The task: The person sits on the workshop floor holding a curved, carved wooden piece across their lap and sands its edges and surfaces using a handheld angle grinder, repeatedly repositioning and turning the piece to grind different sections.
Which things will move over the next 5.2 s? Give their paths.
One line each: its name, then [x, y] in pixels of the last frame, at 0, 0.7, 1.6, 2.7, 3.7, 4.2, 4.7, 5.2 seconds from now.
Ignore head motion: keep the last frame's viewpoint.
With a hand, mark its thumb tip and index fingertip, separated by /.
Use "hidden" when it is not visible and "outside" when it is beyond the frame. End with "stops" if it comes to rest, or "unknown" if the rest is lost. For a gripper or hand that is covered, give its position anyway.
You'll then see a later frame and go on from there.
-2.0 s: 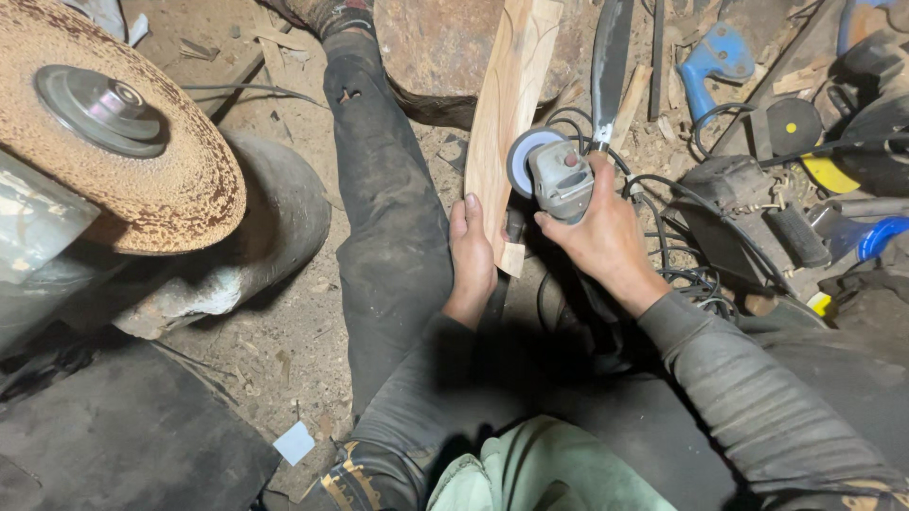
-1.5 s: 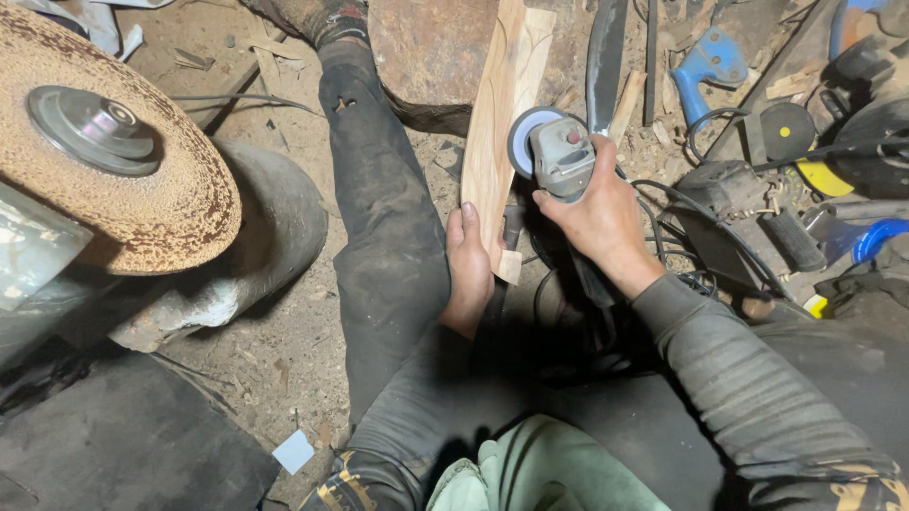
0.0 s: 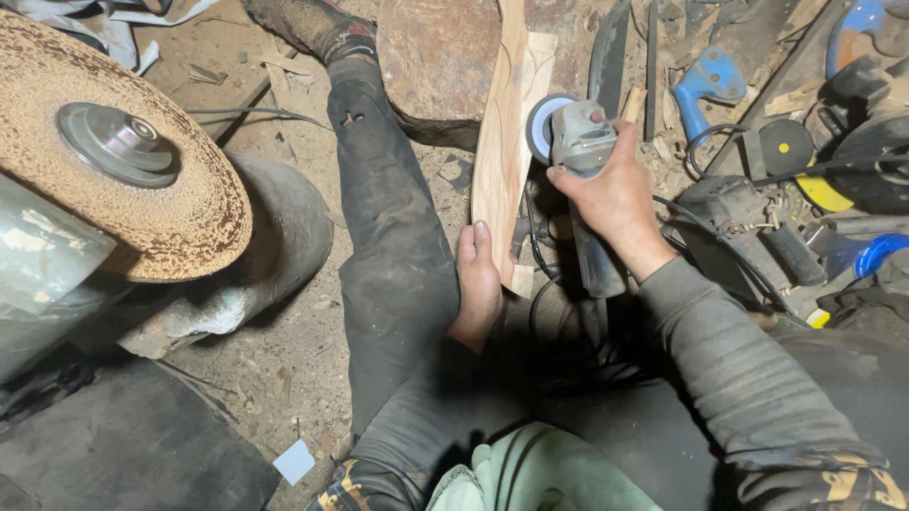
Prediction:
curved carved wooden piece: [507, 139] [499, 80] [493, 143] [471, 144] [466, 143] [459, 147] [453, 145] [454, 140]
handheld angle grinder: [584, 163] [681, 167] [542, 222] [511, 228] [550, 172] [554, 164] [580, 79] [584, 58]
left hand: [480, 225]/[498, 229] [516, 105]/[514, 97] [448, 213]/[412, 212] [417, 216]/[374, 209] [405, 209]/[367, 203] [396, 208]/[362, 200] [383, 199]/[347, 184] [378, 196]/[345, 188]
right hand: [554, 175]/[611, 125] [645, 168]/[734, 126] [525, 254]/[566, 186] [498, 258]/[532, 191] [529, 197]/[568, 135] [530, 190]/[580, 125] [548, 99]/[606, 27] [556, 77]/[612, 6]

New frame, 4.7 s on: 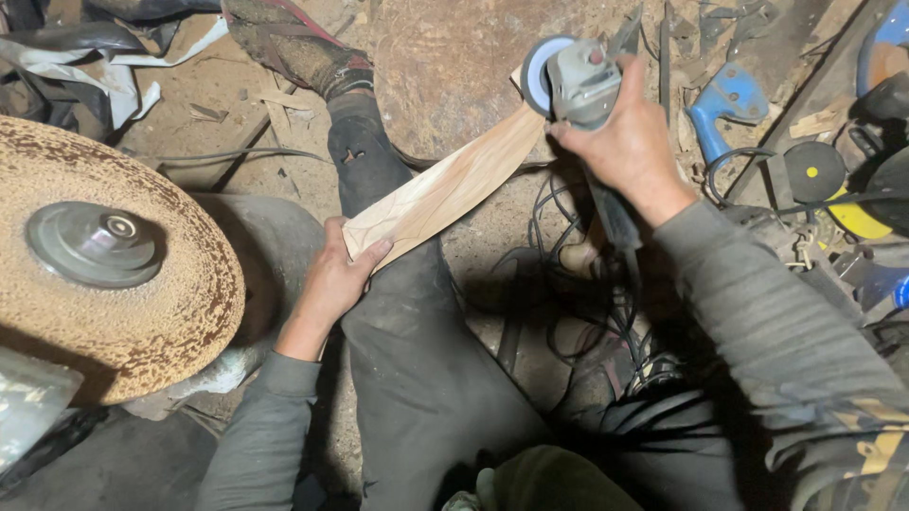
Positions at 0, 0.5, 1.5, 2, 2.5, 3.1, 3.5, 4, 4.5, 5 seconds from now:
handheld angle grinder: [589, 111] [594, 88] [577, 159] [603, 76] [547, 214] [586, 179] [537, 235] [585, 184] [566, 192] [550, 217]
left hand: [387, 240]/[350, 223] [382, 236]/[349, 227] [378, 233]/[343, 216] [379, 234]/[343, 215] [394, 244]/[349, 230] [401, 250]/[349, 234] [404, 256]/[353, 244] [406, 260]/[351, 244] [403, 259]/[354, 245] [399, 255]/[353, 243]
right hand: [556, 131]/[616, 57] [563, 108]/[622, 34] [551, 189]/[604, 120] [571, 93]/[633, 19] [524, 244]/[569, 173] [552, 200]/[612, 131] [517, 268]/[563, 192] [550, 206]/[613, 137] [541, 221]/[593, 155] [526, 247]/[571, 179]

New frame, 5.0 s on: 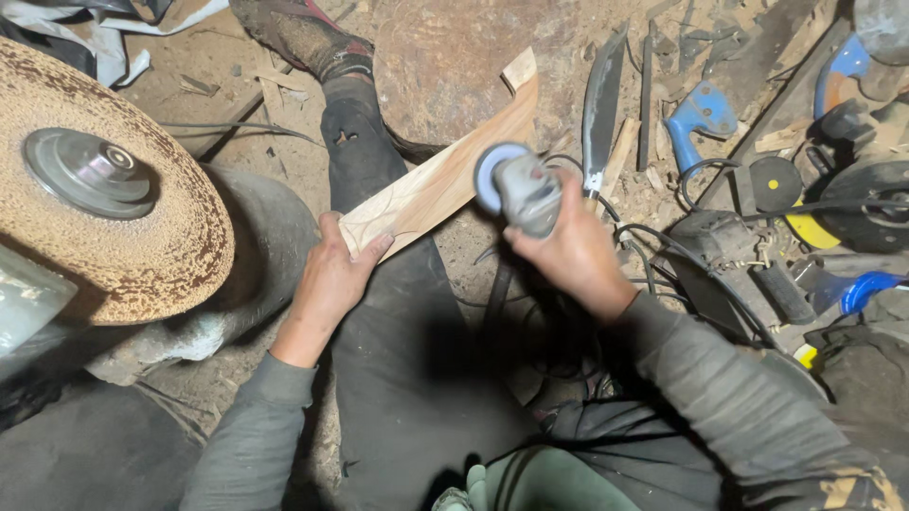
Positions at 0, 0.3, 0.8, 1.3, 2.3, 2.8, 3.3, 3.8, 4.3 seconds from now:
curved carved wooden piece: [449, 173] [446, 175] [446, 172] [455, 116] [509, 95] [512, 110] [510, 116] stops
handheld angle grinder: [534, 207] [521, 214] [589, 65] [770, 224] [731, 247] [557, 224] [534, 224] [535, 228] [539, 242]
left hand: [386, 237]/[340, 223] [385, 235]/[337, 219] [379, 231]/[335, 211] [475, 206]/[476, 201] [454, 207]/[464, 216] [469, 223]/[479, 217] [468, 223]/[484, 219] [466, 224]/[481, 220] [460, 221]/[475, 214]
right hand: [510, 235]/[556, 173] [503, 245]/[550, 179] [546, 68]/[610, 1] [743, 211]/[831, 149] [687, 264]/[776, 202] [535, 249]/[588, 186] [520, 254]/[559, 183] [520, 260]/[559, 189] [526, 274]/[563, 205]

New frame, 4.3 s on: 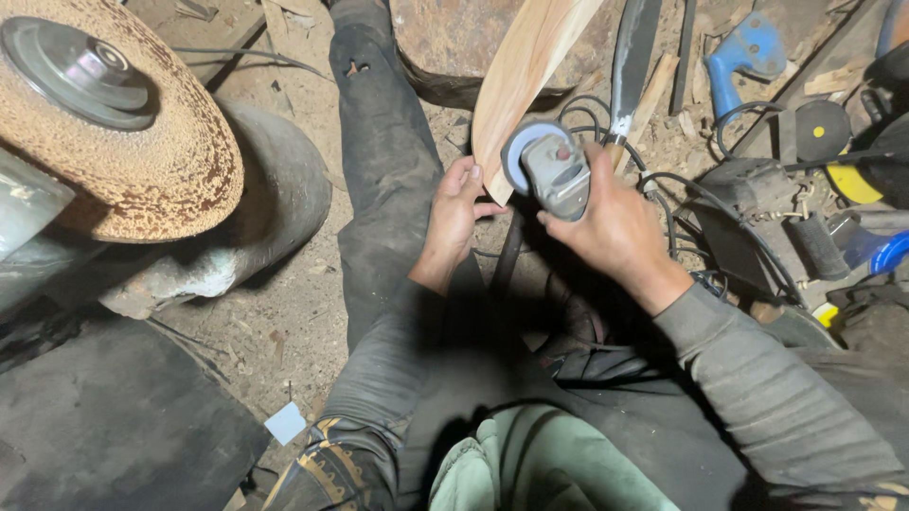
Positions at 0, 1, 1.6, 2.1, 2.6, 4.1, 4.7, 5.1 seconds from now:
handheld angle grinder: [561, 187] [558, 193] [553, 185] [555, 181] [553, 185] [551, 172] [549, 177] [576, 142]
right hand: [545, 222]/[589, 147] [543, 228]/[584, 153] [540, 220]/[579, 141] [537, 217]/[581, 139] [538, 219]/[582, 139] [533, 209]/[575, 130] [532, 211]/[574, 132] [547, 175]/[605, 98]

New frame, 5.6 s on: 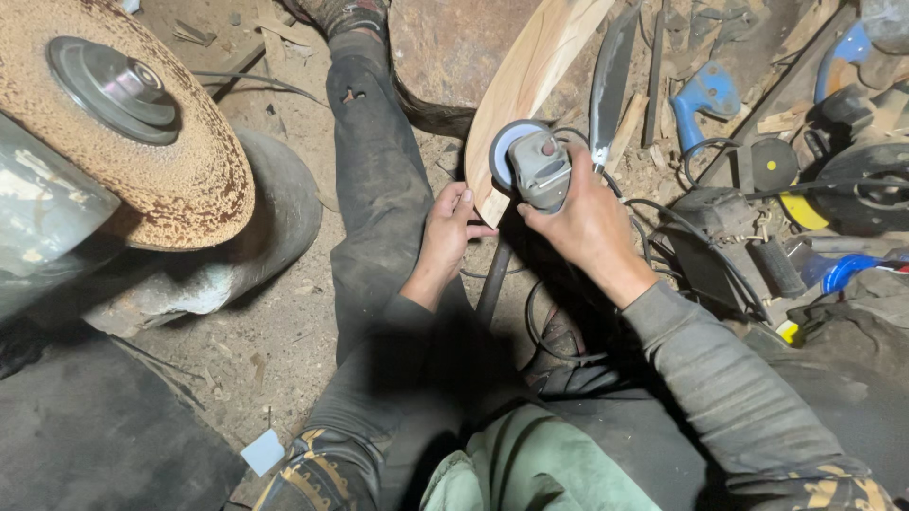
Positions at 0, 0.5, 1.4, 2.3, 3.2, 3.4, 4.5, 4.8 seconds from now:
curved carved wooden piece: [524, 80] [524, 79] [526, 79] [528, 76] [534, 90] [530, 103] [493, 145] [492, 145]
handheld angle grinder: [545, 182] [544, 185] [552, 174] [538, 189] outside [896, 268] [570, 226] [554, 227]
left hand: [469, 191]/[483, 188] [471, 192]/[484, 190] [473, 192]/[486, 188] [466, 190]/[482, 187] [508, 156]/[510, 153] [539, 180]/[537, 169] [473, 221]/[482, 222] [472, 225]/[480, 230]
right hand: [526, 212]/[575, 142] [522, 217]/[570, 148] [529, 205]/[577, 136] [519, 227]/[562, 154] outside outside [544, 246]/[605, 184] [531, 253]/[583, 191]

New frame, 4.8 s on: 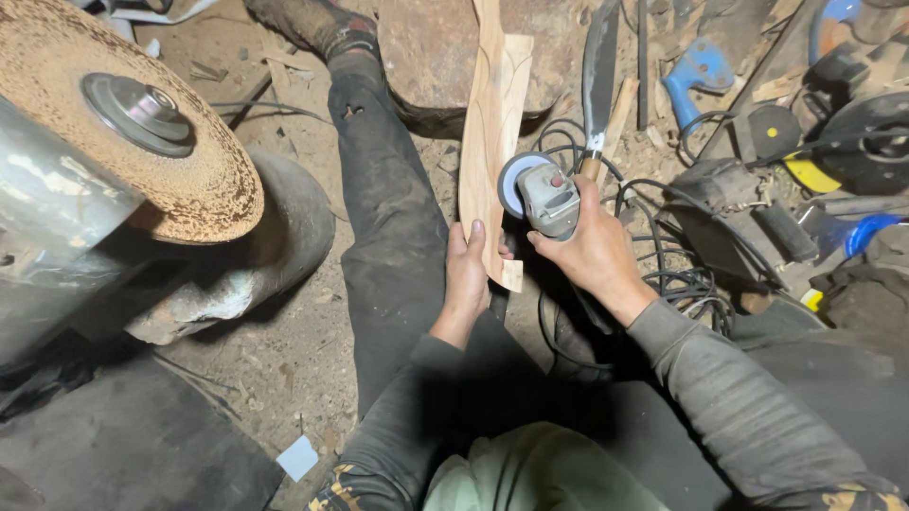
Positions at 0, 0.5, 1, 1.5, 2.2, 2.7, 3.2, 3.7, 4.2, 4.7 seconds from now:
handheld angle grinder: [554, 213] [550, 221] [548, 217] [551, 186] [559, 163] [558, 168] [573, 140] [564, 142] [562, 149] [572, 129]
right hand: [534, 240]/[580, 175] [530, 248]/[575, 184] [528, 244]/[571, 181] [527, 211]/[575, 150] [530, 179]/[585, 125] [528, 188]/[585, 134] [543, 154]/[603, 101] [534, 158]/[592, 102] [533, 165]/[591, 111] [540, 146]/[602, 91]

